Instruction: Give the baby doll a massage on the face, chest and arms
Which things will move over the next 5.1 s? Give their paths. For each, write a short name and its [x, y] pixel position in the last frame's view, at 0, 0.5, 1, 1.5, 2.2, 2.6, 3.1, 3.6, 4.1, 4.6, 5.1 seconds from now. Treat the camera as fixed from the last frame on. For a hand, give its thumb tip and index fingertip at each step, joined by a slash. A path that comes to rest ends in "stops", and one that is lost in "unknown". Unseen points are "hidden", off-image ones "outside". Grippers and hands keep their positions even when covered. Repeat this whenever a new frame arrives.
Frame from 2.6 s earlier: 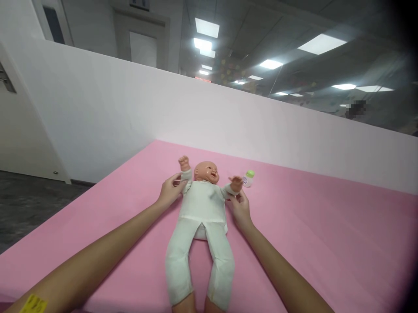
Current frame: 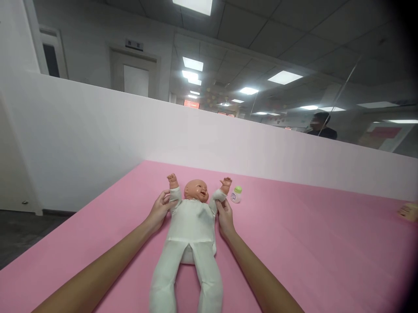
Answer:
left hand: [178, 200]/[175, 192] [180, 205]/[184, 196] [179, 203]/[183, 195] [179, 198]/[181, 197] [179, 202]/[177, 196] [179, 201]/[179, 196] [179, 199]/[180, 197] [179, 203]/[179, 198] stops
right hand: [216, 200]/[217, 194] [213, 206]/[212, 202] [215, 205]/[214, 200] [217, 201]/[217, 208] [216, 204]/[215, 201] [216, 203]/[215, 201] [217, 201]/[218, 202] [218, 207]/[218, 205] [217, 201]/[217, 206] [216, 206]/[214, 203] [216, 201]/[215, 203]

